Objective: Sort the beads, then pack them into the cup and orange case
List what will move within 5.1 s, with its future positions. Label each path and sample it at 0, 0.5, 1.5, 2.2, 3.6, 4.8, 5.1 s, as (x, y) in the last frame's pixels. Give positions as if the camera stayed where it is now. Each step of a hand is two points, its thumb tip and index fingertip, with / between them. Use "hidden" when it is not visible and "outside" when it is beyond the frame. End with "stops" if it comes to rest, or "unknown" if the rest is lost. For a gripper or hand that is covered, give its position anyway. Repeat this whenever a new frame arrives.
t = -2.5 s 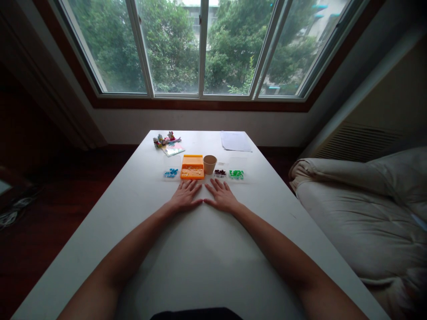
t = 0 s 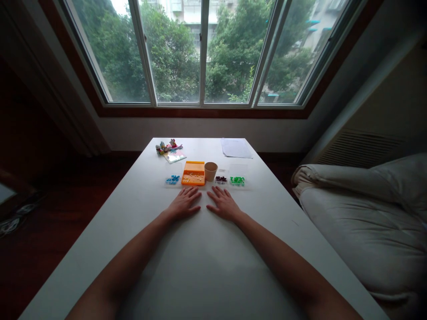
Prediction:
clear box for dark red beads: (221, 178) (221, 178) (221, 178) (221, 178) (221, 178) (228, 174) (227, 169)
left hand: (200, 209)/(202, 194) (203, 211)/(203, 193) (202, 209)/(203, 194) (201, 205)/(203, 193) (201, 206)/(204, 194) (210, 179)/(209, 174) (213, 182)/(211, 180)

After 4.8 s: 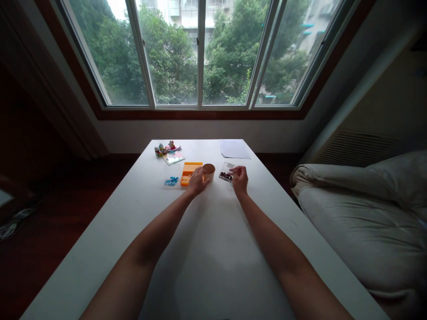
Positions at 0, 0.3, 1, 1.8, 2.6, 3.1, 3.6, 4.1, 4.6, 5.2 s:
brown paper cup: (209, 172) (211, 176) (212, 191) (212, 191) (211, 191) (211, 191) (211, 190) (215, 193) stops
clear box for dark red beads: (226, 173) (225, 169) (210, 182) (207, 180) (208, 178) (206, 179) (209, 176) (210, 181) stops
left hand: (208, 179)/(207, 174) (211, 182)/(209, 180) (211, 192)/(209, 186) (210, 192)/(208, 185) (210, 193)/(208, 184) (210, 192)/(208, 182) (210, 192)/(210, 181) (212, 192)/(216, 183) stops
right hand: (236, 168)/(235, 169) (231, 161)/(230, 162) (212, 175)/(208, 175) (211, 179)/(209, 175) (211, 179)/(209, 174) (212, 178)/(209, 173) (213, 176)/(209, 172) (212, 176)/(207, 173) (213, 178)/(206, 173) (211, 180)/(206, 174)

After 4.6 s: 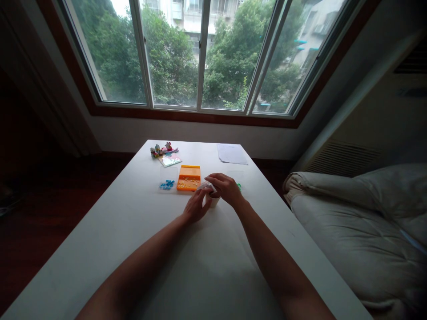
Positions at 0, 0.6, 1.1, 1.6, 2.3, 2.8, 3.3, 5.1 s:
brown paper cup: (213, 200) (214, 200) (213, 201) (214, 200) (208, 194) (205, 193) (206, 195) (210, 197)
clear box for dark red beads: (209, 187) (208, 187) (208, 186) (208, 186) (219, 181) (217, 186) (215, 184) (211, 181)
left hand: (210, 200)/(213, 190) (210, 200)/(213, 189) (210, 200)/(212, 192) (210, 200)/(211, 193) (206, 199)/(204, 194) (200, 194)/(200, 193) (200, 192)/(201, 189) (214, 207)/(209, 189)
right hand: (212, 184)/(205, 180) (210, 186)/(205, 180) (208, 187)/(205, 181) (209, 187)/(205, 179) (221, 180)/(220, 176) (220, 186)/(212, 180) (211, 192)/(206, 188) unknown

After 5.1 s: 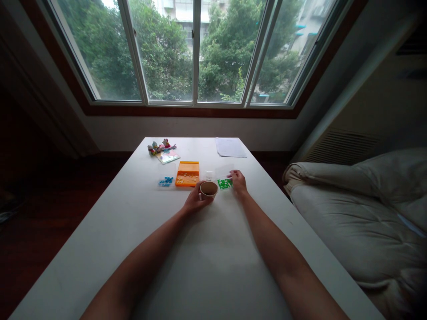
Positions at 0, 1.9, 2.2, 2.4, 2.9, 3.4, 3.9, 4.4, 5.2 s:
clear box for green beads: hidden (204, 180) (208, 176) (225, 169) (228, 174) (230, 178) hidden hidden hidden
left hand: (213, 200)/(207, 183) (211, 196)/(206, 183) (212, 199)/(205, 181) (209, 200)/(205, 182) (196, 210)/(197, 209) (198, 210)/(200, 211) (204, 185)/(203, 185) (199, 185)/(200, 181) (188, 187)/(188, 186)

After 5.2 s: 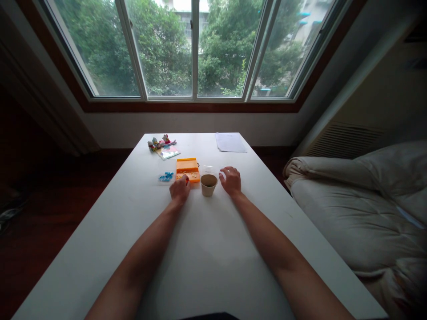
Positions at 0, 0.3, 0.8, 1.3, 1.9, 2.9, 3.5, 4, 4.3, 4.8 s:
brown paper cup: (208, 185) (208, 185) (208, 185) (210, 187) (208, 184) (208, 187) (208, 186) (206, 187) (206, 187) (201, 190)
orange hinged case: (187, 171) (189, 166) (201, 159) (224, 157) (221, 159) (178, 173) (215, 151) (204, 157) (195, 164) (175, 166)
left hand: (189, 182)/(189, 181) (191, 179)/(190, 178) (201, 176)/(201, 174) (207, 183)/(204, 174) (211, 190)/(207, 181) (210, 192)/(205, 181) (209, 191)/(205, 179) (203, 187)/(201, 184) (206, 188)/(201, 185) (191, 177)/(192, 177)
right hand: (222, 174)/(221, 171) (224, 170)/(221, 170) (222, 159)/(219, 158) (236, 151)/(233, 154) (234, 153)/(233, 162) (206, 168)/(205, 168) (236, 150)/(235, 150) (223, 161)/(222, 156) (212, 162)/(213, 159) (195, 162)/(194, 160)

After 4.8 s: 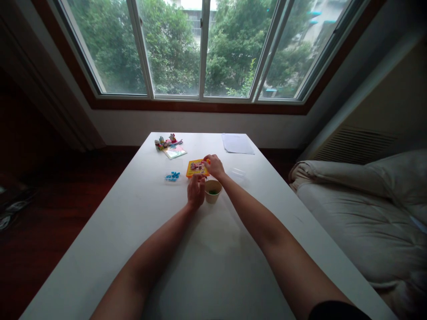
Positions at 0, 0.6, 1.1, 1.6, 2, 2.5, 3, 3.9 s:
orange hinged case: (198, 169) (194, 173) (213, 176) stops
clear box for blue beads: (173, 176) (172, 176) (174, 176) (188, 171) (203, 171) (218, 163) (215, 179) (206, 177)
left hand: (203, 178)/(204, 178) (167, 174)/(163, 171) (168, 176)/(167, 172) (181, 173)/(181, 170) (198, 175)/(198, 170) (206, 181)/(207, 177) (219, 199)/(217, 180) (212, 185)/(207, 173)
right hand: (206, 163)/(204, 160) (200, 171)/(197, 171) (214, 166)/(212, 168) (215, 170)/(212, 171) (216, 168)/(212, 169) (228, 161)/(225, 161) (223, 171)/(218, 168) (218, 173)/(210, 170)

